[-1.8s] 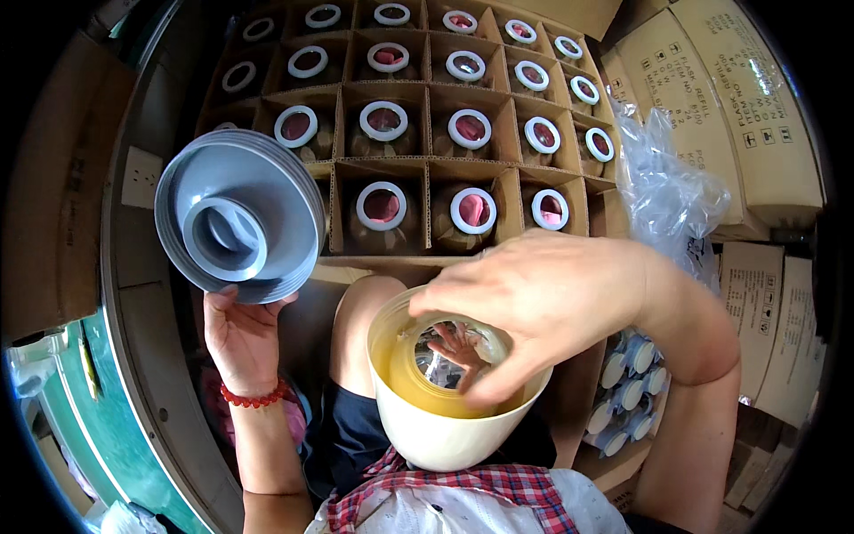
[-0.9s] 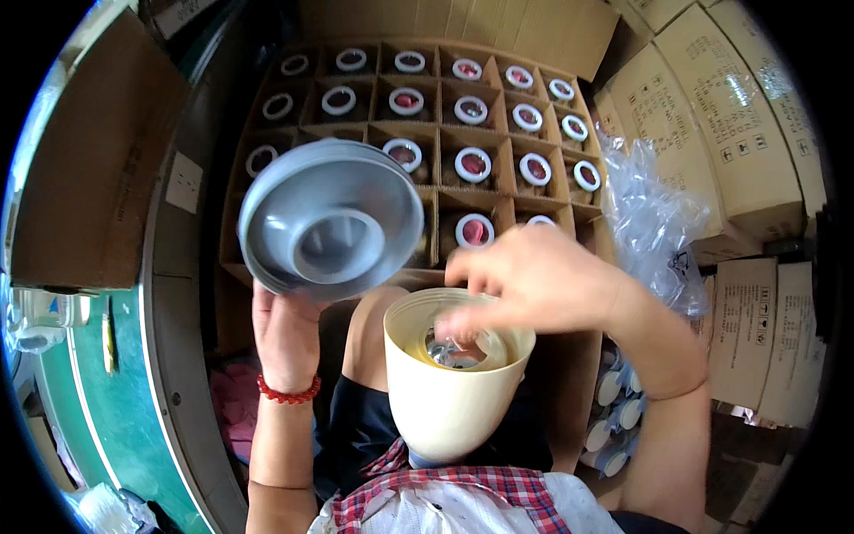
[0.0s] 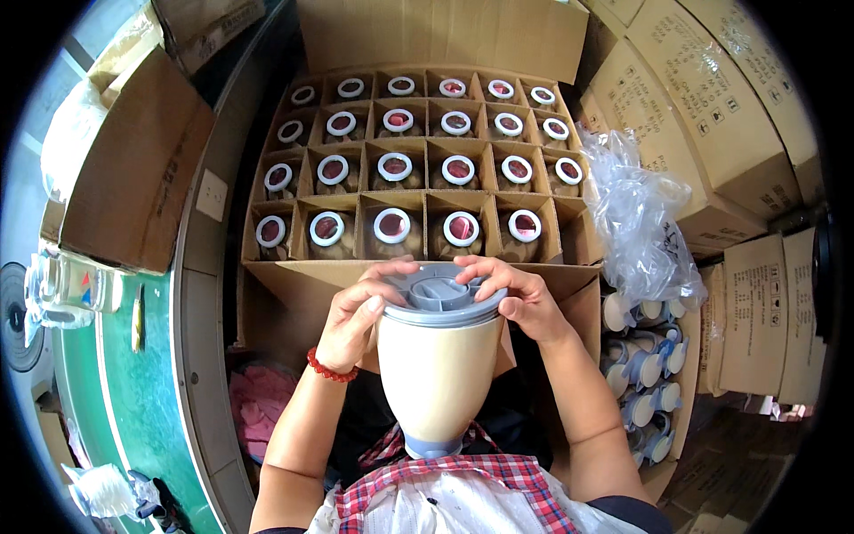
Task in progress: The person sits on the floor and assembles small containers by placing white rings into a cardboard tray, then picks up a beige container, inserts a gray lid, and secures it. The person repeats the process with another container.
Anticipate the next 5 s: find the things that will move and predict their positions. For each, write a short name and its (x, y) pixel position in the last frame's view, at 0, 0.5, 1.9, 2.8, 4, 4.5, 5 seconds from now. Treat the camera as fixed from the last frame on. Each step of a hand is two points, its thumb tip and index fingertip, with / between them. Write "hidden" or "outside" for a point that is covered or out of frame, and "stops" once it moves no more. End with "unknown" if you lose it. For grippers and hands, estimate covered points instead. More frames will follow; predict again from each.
left hand: (377, 298)/(404, 304) (363, 293)/(395, 299) (368, 310)/(396, 316) (410, 322)/(420, 315) (374, 310)/(400, 305) (382, 318)/(401, 314) (415, 325)/(428, 317)
right hand: (496, 313)/(480, 305) (480, 323)/(475, 313) (448, 347)/(449, 332) (496, 332)/(481, 323) (469, 335)/(464, 327) (463, 336)/(457, 316) (497, 328)/(484, 321)

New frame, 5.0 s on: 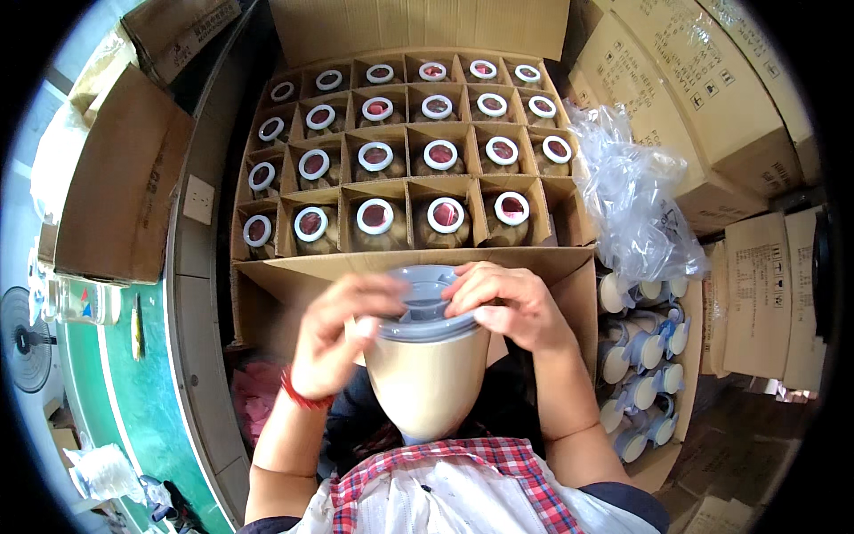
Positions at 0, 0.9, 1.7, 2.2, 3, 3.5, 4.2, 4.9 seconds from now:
beige flask body: (427, 378) (435, 381) (435, 385) (442, 391) (424, 379) (423, 379) (432, 377) (431, 383)
left hand: (387, 324)/(404, 314) (405, 335)/(408, 326) (409, 335)/(413, 329) (469, 342)/(467, 316) (346, 311)/(373, 323) (362, 317)/(386, 326) (352, 322)/(379, 330) (373, 335)/(398, 336)
right hand: (475, 323)/(462, 316) (495, 307)/(477, 318) (484, 259)/(464, 303) (431, 231)/(388, 269) (487, 283)/(468, 278) (462, 288)/(439, 281) (495, 281)/(467, 282) (474, 269)/(444, 271)

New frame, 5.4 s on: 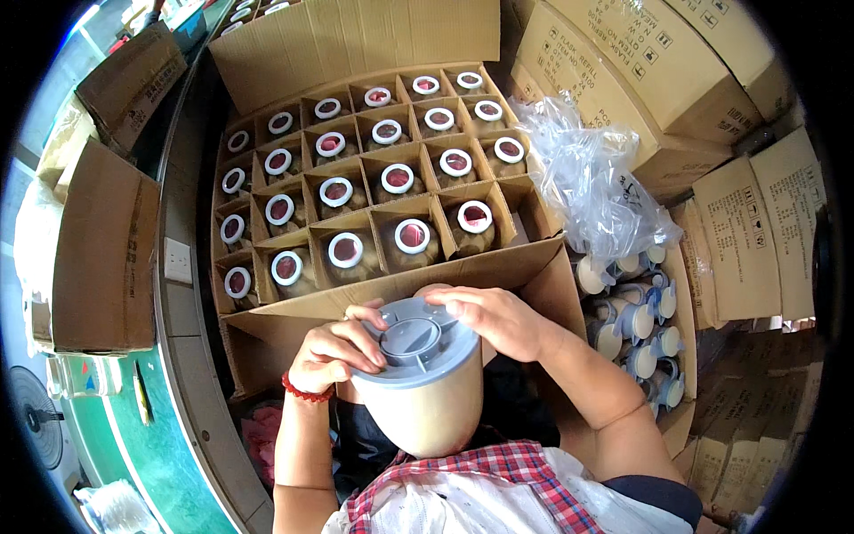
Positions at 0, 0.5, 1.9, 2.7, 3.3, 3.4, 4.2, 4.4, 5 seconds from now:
beige flask body: (427, 407) (457, 397) (447, 450) (452, 440) (424, 383) stops
gray round lid: (412, 340) (438, 324) (470, 397) (472, 372) (407, 304) stops
clear plastic bag: hidden hidden hidden hidden (614, 211) (631, 216) (462, 204) (428, 251) (417, 322)
left hand: (351, 378)/(379, 369) (446, 364)/(453, 352) (421, 362)/(443, 341) (403, 412)/(407, 404) (323, 334)/(318, 313) (329, 318)/(322, 285) (334, 236)/(348, 226) (334, 310)/(341, 314) (337, 387)/(352, 385)
right hand: (453, 294)/(430, 299) (428, 265)/(380, 285) (476, 446)/(483, 411) (492, 407)/(510, 381) (655, 232)/(655, 225) (686, 240)/(680, 235) (490, 294)/(487, 289) (505, 319)/(506, 321) (487, 415)/(483, 415)

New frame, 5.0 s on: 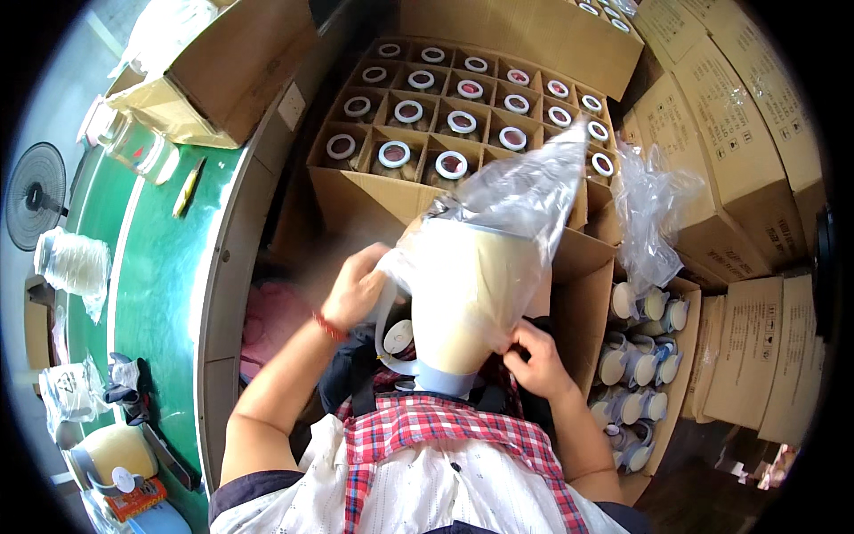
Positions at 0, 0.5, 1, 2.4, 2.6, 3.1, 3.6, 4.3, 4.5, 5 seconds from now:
beige flask body: (463, 304) (476, 292) (115, 341) hidden hidden hidden hidden hidden hidden hidden
clear plastic bag: (494, 234) (483, 263) (128, 332) hidden hidden hidden hidden hidden hidden hidden
beige flask body: (630, 451) hidden hidden (574, 451) (610, 464) (572, 323) (438, 343) (523, 312) (510, 295) (498, 283)
gray round lid: hidden hidden hidden hidden (602, 435) (516, 225) (373, 288) (512, 240) (521, 249) (509, 230)
left hand: (393, 260)/(405, 267) (394, 354)/(409, 335) (75, 322)/(74, 306) (387, 155)/(395, 96) (425, 203)/(449, 151) (486, 351)/(512, 232) (356, 389)/(342, 300) (449, 168)/(466, 162) (468, 208)/(505, 198) (421, 118)/(448, 114)
right hand: (509, 351)/(507, 348) (525, 396)/(525, 394) (646, 255)/(643, 245) (589, 461)/(620, 459) (636, 487)/(658, 484) (588, 389)/(589, 341) (485, 313)/(485, 295) (544, 236)/(516, 211) (567, 229)/(531, 199) (580, 156)/(550, 146)

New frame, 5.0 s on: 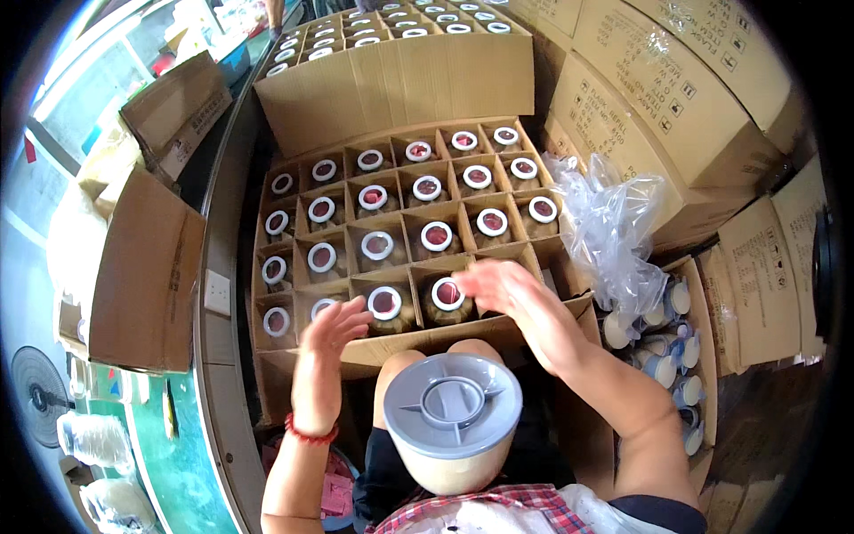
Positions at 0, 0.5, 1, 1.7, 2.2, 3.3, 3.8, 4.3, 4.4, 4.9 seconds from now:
beige flask body: (454, 467) (477, 454) (453, 433) stops
gray round lid: (452, 402) (385, 387) (382, 268) (348, 255) (316, 304) (315, 282) (315, 319) (292, 316) (296, 322) (342, 296)
silver glass flask liner: (513, 288) (513, 288) (513, 288) (513, 288) (511, 279) (434, 321) (435, 360) (439, 395) stops
left hand: (311, 337)/(342, 299) (505, 511)/(553, 380) (358, 284)/(355, 266) (312, 287)/(328, 279) (355, 312)/(384, 306) (358, 281)/(407, 265) (344, 322)/(393, 291) (304, 343)/(317, 321) (299, 346)/(310, 329) (320, 347)/(306, 319)
right hand: (507, 275)/(470, 269) (380, 290)/(359, 310) (484, 266)/(475, 230) (499, 253)/(504, 224) (513, 291)/(516, 281) (466, 252)/(459, 228) (469, 385)/(431, 337) (445, 405)/(450, 369) (446, 404)/(453, 361) (437, 402)/(456, 362)

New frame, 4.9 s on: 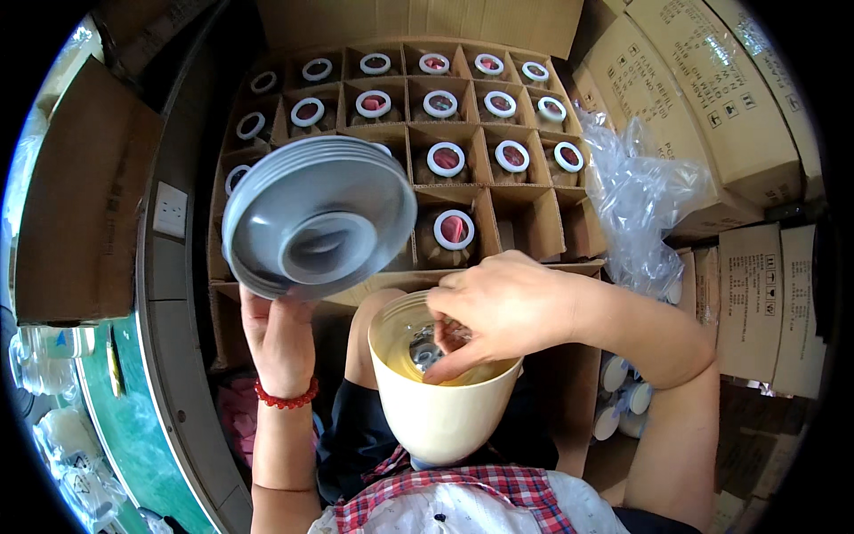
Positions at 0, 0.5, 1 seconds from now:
gray round lid: (320, 219) (450, 320) (455, 350)
left hand: (286, 287)/(270, 249) (388, 342)/(414, 306) (379, 372)/(403, 359)
right hand: (438, 371)/(459, 318) (537, 312)/(499, 317) (525, 368)/(504, 358)

